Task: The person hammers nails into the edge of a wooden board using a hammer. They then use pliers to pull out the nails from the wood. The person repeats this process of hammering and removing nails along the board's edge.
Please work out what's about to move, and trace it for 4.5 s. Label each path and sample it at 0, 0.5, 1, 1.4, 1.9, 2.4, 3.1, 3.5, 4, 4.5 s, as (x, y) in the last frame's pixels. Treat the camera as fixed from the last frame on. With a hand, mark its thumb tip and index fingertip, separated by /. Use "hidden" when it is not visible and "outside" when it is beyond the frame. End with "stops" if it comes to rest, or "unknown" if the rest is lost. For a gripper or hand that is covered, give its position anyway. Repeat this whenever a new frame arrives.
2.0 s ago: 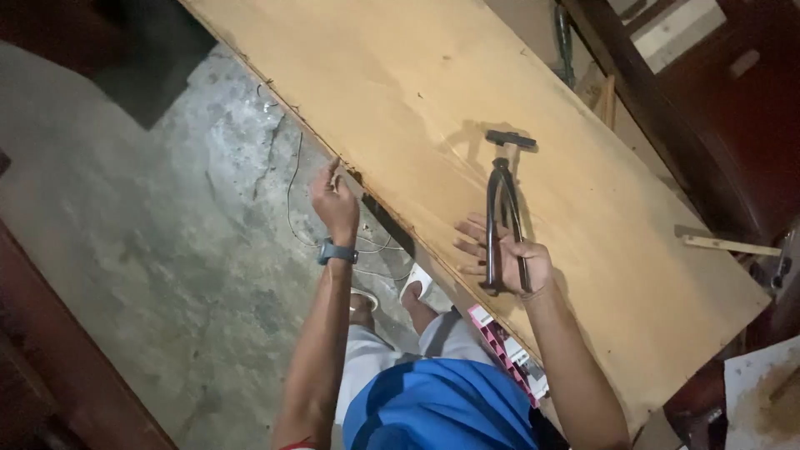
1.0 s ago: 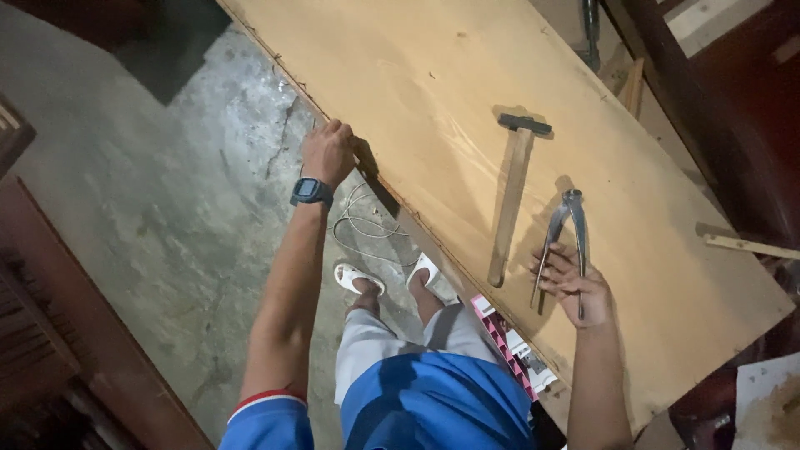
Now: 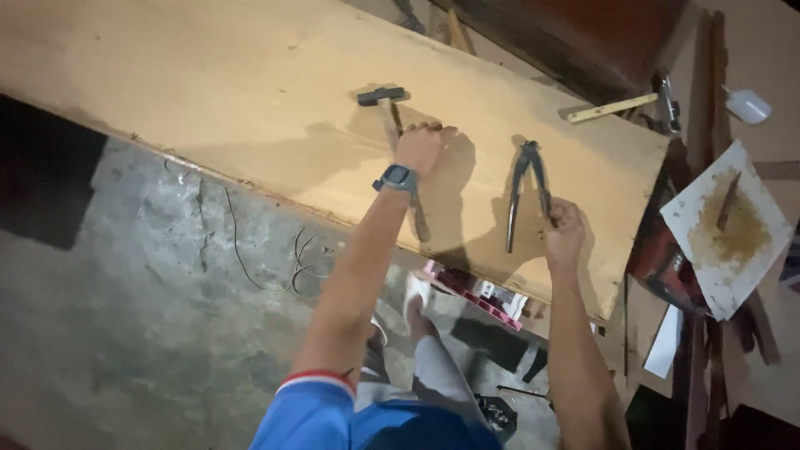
wooden-handled hammer: (395, 131) (395, 131) (395, 131) (395, 131) (404, 161) (261, 215) (253, 209) (301, 189) (312, 208) (242, 212)
left hand: (442, 144)/(438, 145) (450, 166)/(455, 143) (461, 279)/(462, 284) (455, 282)/(450, 274) (320, 248)/(314, 240) (240, 166)/(255, 171) (249, 171)/(261, 175) (247, 167)/(256, 170) (240, 169)/(251, 172) (238, 173)/(244, 173)
right hand: (541, 213)/(550, 202) (543, 215)/(551, 209) (544, 220)/(551, 206) (521, 240)/(540, 215) (409, 182)/(427, 168) (301, 233)/(296, 212) (283, 231)/(292, 210) (330, 216)/(325, 220) (329, 238)/(333, 231) (272, 226)/(279, 220)

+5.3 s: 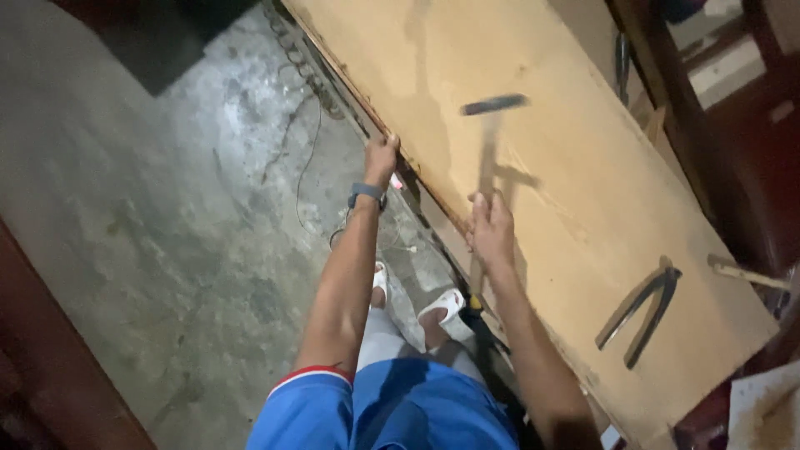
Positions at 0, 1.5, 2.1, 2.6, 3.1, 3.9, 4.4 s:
wooden-handled hammer: (486, 175) (447, 188) (444, 190) (437, 200) (424, 191) (426, 208) (415, 206)
left hand: (393, 137)/(395, 139) (399, 129)/(399, 134) (394, 135)/(396, 139) (399, 132)/(399, 137) (397, 134)/(400, 140) (401, 131)/(416, 144) (410, 126)/(418, 133)
right hand: (480, 198)/(469, 202) (448, 206)/(452, 216) (450, 218)/(455, 215) (438, 228)/(437, 234) (425, 215)/(433, 219) (433, 231)/(439, 218) (419, 230)/(432, 213)

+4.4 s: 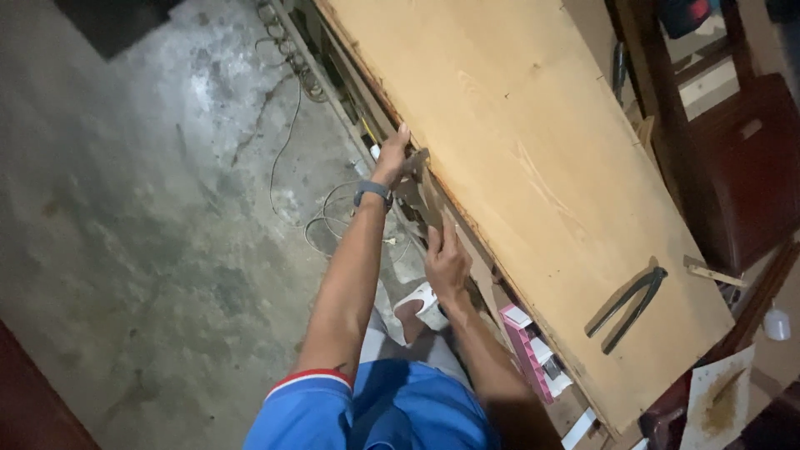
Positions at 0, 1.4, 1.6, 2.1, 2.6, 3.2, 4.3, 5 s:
wooden-handled hammer: (431, 204) (441, 198) (473, 189) (523, 131) (531, 134) (438, 106) (422, 93) (396, 84)
left hand: (417, 120)/(419, 127) (412, 122)/(421, 126) (410, 130)/(419, 135) (450, 154)/(426, 142) (447, 159)/(428, 149) (405, 129)/(388, 122) (371, 86)/(351, 76) (372, 83)/(355, 75)
right hand: (430, 229)/(441, 212) (437, 224)/(442, 216) (466, 217)/(465, 221) (523, 157)/(520, 160) (532, 160)/(526, 163) (445, 116)/(431, 125) (418, 102)/(404, 103) (400, 98)/(392, 103)

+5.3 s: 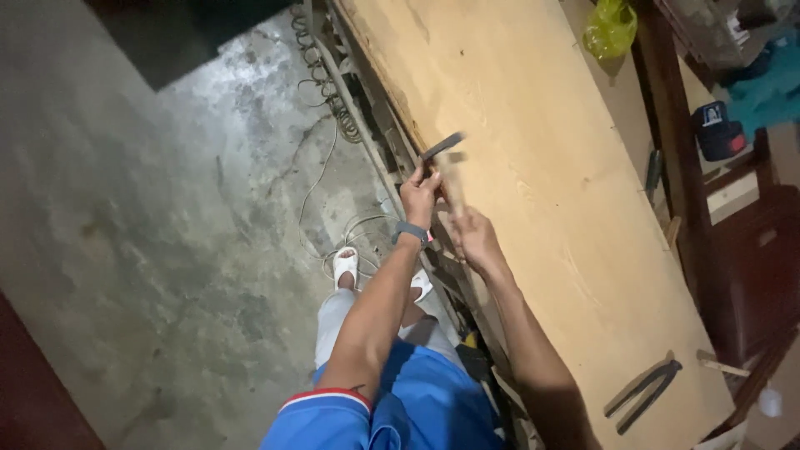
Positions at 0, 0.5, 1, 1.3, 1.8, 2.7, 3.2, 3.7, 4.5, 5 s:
wooden-handled hammer: (455, 198) (528, 226) (464, 204) (464, 200) (516, 193) (480, 189) (482, 156) (493, 218) (487, 218) (503, 224)
left hand: (437, 173)/(423, 162) (442, 166)/(408, 137) (440, 174)/(435, 175) (440, 177)/(437, 176) (444, 179)/(441, 182) (442, 174)/(437, 178) (444, 170)/(435, 180) (439, 197)/(450, 200) (466, 212)/(453, 199) (470, 213)/(459, 209)
right hand: (464, 210)/(452, 220) (528, 229)/(514, 230) (466, 218)/(458, 222) (463, 211)/(457, 217) (486, 214)/(480, 215) (474, 210)/(470, 215) (476, 187)/(479, 185) (502, 239)/(502, 242) (494, 252)/(494, 241) (501, 251)/(495, 252)

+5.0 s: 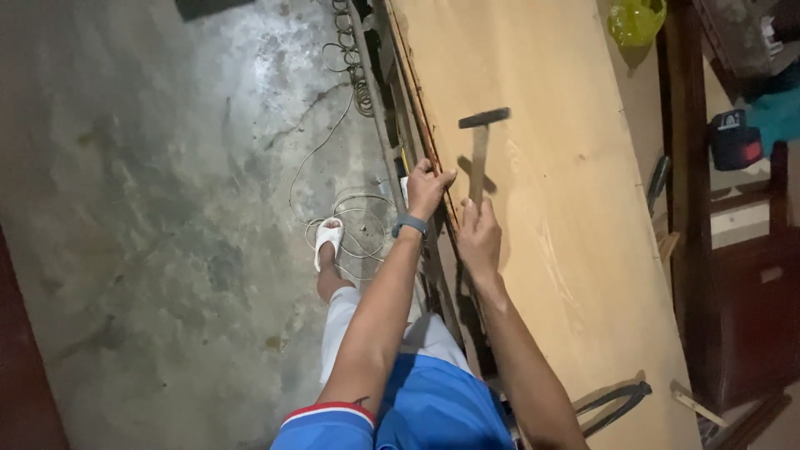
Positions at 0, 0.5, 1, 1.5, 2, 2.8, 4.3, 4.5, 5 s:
wooden-handled hammer: (478, 172) (479, 169) (469, 169) (479, 165) (484, 172) (485, 182) (521, 176) (499, 189) (534, 235)
left hand: (452, 170)/(441, 165) (458, 170)/(447, 165) (451, 173)/(444, 161) (454, 171)/(446, 163) (452, 172)/(444, 164) (453, 170)/(440, 166) (451, 169)/(436, 162) (451, 170)/(436, 165) (429, 126)/(425, 135)
right hand: (470, 200)/(464, 205) (467, 206)/(470, 204) (472, 193)/(469, 188) (468, 195)/(467, 191) (471, 201)/(470, 201) (477, 195)/(468, 194) (509, 193)/(495, 199) (498, 204)/(489, 205) (527, 257)/(548, 242)

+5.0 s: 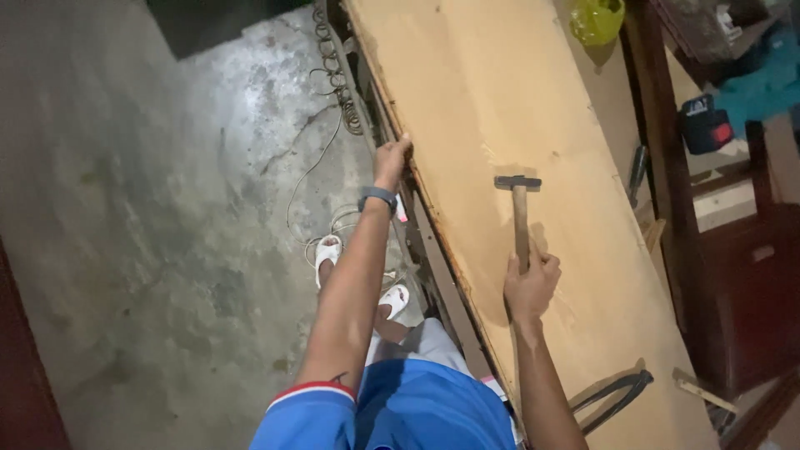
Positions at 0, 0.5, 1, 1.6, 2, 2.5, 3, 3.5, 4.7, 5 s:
wooden-handled hammer: (521, 235) (512, 248) stops
black metal pincer pliers: (612, 397) (612, 397) (612, 399) (594, 386) (467, 229) (445, 162) (432, 143) (430, 136) (437, 155) (442, 158)
left hand: (409, 138)/(406, 147) (413, 150)/(406, 146) (413, 147)/(413, 148) (418, 200)/(410, 188) (414, 205)/(405, 193) (416, 203)/(404, 198) (414, 204)/(403, 197) (412, 203)/(401, 196) (415, 204)/(405, 195) (416, 204)/(407, 192)
right hand: (513, 256)/(532, 239) (580, 322)/(610, 313) (616, 409)/(605, 417) (572, 386)/(578, 385) (471, 259)/(460, 224) (483, 193)/(451, 163) (450, 148)/(435, 133) (426, 135)/(418, 126) (455, 179)/(430, 169) (450, 167)/(432, 162)

